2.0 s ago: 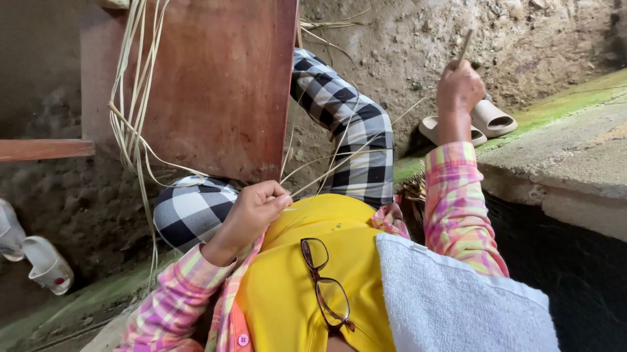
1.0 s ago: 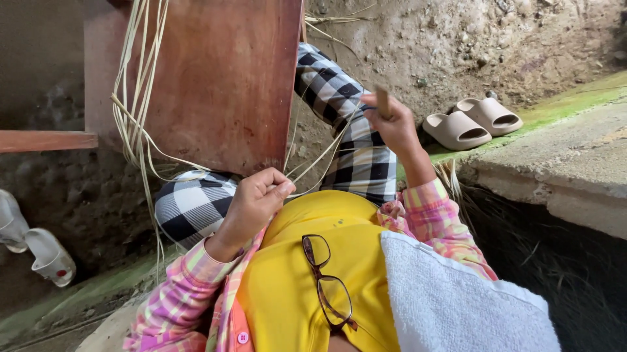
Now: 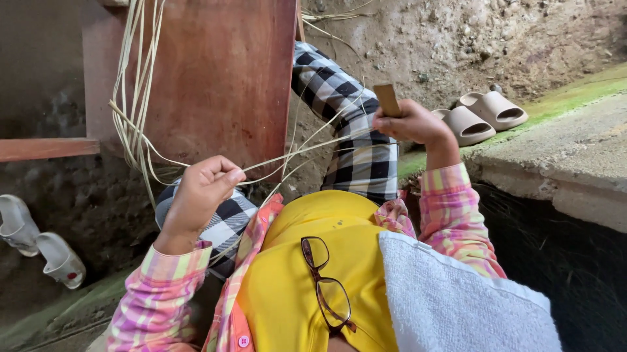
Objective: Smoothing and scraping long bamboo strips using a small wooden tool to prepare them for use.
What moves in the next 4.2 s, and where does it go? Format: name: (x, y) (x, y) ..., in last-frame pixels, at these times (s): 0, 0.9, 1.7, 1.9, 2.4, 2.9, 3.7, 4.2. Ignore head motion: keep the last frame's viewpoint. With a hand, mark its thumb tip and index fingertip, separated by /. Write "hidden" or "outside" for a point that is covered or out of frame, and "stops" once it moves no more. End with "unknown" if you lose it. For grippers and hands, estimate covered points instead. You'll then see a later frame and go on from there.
flat wooden scraping tool: (388, 102) (391, 103) (346, 115) (520, 57) (431, 100) (347, 141) (312, 143) (368, 57)
bunch of long split bamboo strips: (245, 171) (256, 173) (290, 176) (291, 179) (291, 164) (306, 161) (295, 160) (297, 190)
left hand: (239, 173)/(243, 175) (251, 174)/(255, 177) (292, 181)/(291, 184) (290, 188)/(289, 187) (290, 158)/(293, 166) (310, 166)/(309, 168) (304, 165)/(299, 167) (298, 200)/(295, 208)
right hand: (375, 122)/(376, 124) (377, 120)/(376, 112) (340, 129)/(341, 121) (487, 55)/(491, 61) (427, 229)/(427, 237) (335, 137)/(317, 145) (297, 146)/(300, 158) (355, 61)/(365, 79)

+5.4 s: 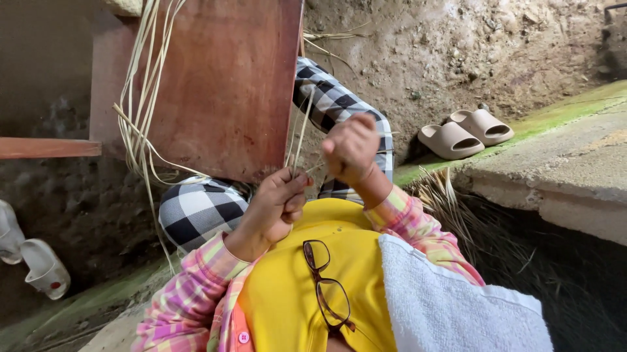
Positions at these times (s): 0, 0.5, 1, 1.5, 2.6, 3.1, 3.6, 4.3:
flat wooden scraping tool: (336, 156) (456, 79) (339, 137) (302, 149) (377, 115) (312, 173) (319, 175) (212, 106)
bunch of long split bamboo strips: (298, 172) (269, 202) (292, 178) (292, 172) (216, 157) (250, 197) (188, 168) (188, 140)
left hand: (303, 179)/(304, 180) (266, 212)/(272, 212) (293, 185)/(290, 189) (299, 191)/(295, 195) (213, 160)/(215, 163) (87, 73)/(71, 52) (126, 99)/(123, 102) (157, 93)/(168, 104)
right hand: (327, 143)/(332, 147) (442, 68)/(450, 84) (324, 150)/(315, 159) (297, 159)/(307, 167) (379, 102)/(372, 103) (328, 170)/(320, 167) (334, 174)/(327, 166) (194, 116)/(203, 121)

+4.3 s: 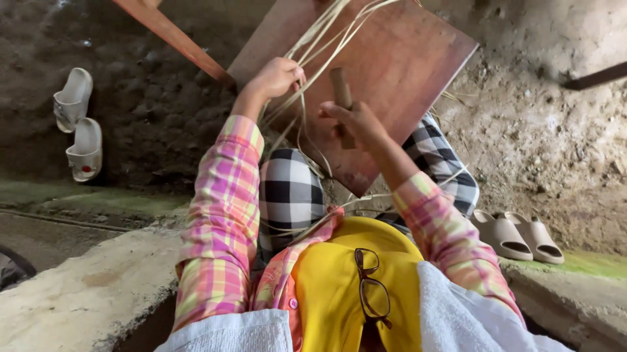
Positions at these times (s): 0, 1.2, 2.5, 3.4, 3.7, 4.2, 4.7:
flat wooden scraping tool: (343, 108) outside (402, 118) (474, 146) (429, 125) (425, 103) outside
bunch of long split bamboo strips: (302, 122) (444, 48) (372, 165) (402, 143) (415, 147) (385, 128) (348, 112)
right hand: (326, 107)/(325, 114) (623, 180)/(612, 164) (389, 130)/(396, 145) (456, 143)/(442, 130) (405, 129)/(397, 132) (408, 107)/(392, 120) outside/(602, 187)

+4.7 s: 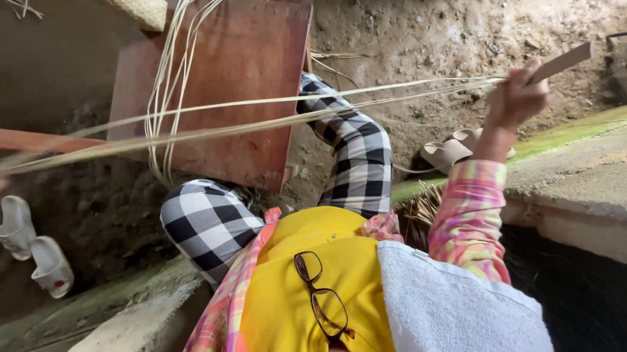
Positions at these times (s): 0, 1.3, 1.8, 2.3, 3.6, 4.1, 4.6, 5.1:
flat wooden scraping tool: (551, 67) (290, 86) (388, 60) outside (409, 50) outside outside (298, 65)
bunch of long split bamboo strips: (265, 113) (276, 146) (209, 92) (365, 51) (254, 174) (185, 117) (179, 129) (188, 108)
right hand: (529, 60)/(506, 71) (282, 108)/(284, 128) (376, 70)/(373, 86) outside (398, 65)/(396, 71) (467, 23)/(477, 6) outside (286, 70)/(289, 78)

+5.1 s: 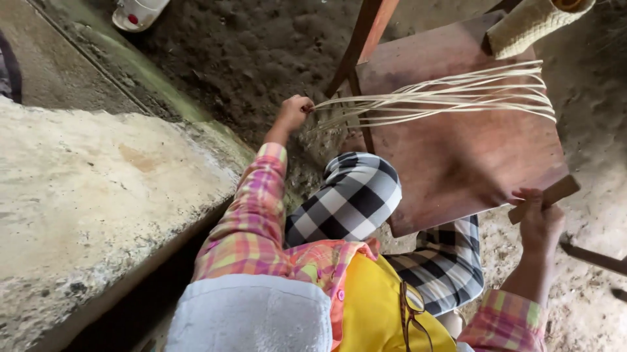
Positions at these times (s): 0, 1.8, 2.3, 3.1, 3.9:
flat wooden scraping tool: (544, 198) outside outside outside outside
left hand: (307, 112)/(313, 108) (567, 225)/(582, 242) outside (476, 350)/outside (462, 330)/(459, 330)
right hand: (532, 189)/(521, 192) outside outside outside outside

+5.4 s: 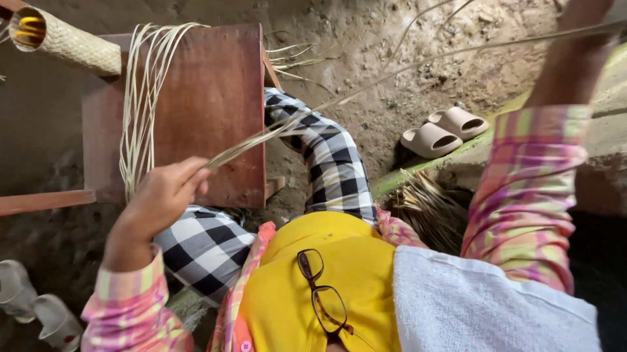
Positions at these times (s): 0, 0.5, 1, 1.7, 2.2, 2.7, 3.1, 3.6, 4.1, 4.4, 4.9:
flat wooden scraping tool: hidden (424, 119) (379, 135) (292, 131) (312, 107) (459, 36) (296, 130) (301, 135) (327, 131) (323, 129) (317, 125)
bunch of long split bamboo strips: (338, 100) (371, 118) (351, 105) (362, 123) (362, 122) (357, 117) (360, 115) (366, 116) (357, 112) (389, 108) (358, 114)
left hand: (203, 176)/(212, 175) (282, 156)/(281, 174) (295, 152)/(296, 169) (291, 166)/(295, 165) (294, 163)/(301, 159) (289, 166)/(287, 162) (296, 172)/(297, 168) (299, 173)/(301, 171) (300, 179)/(295, 187) (279, 177)/(278, 186) (292, 172)/(291, 176)

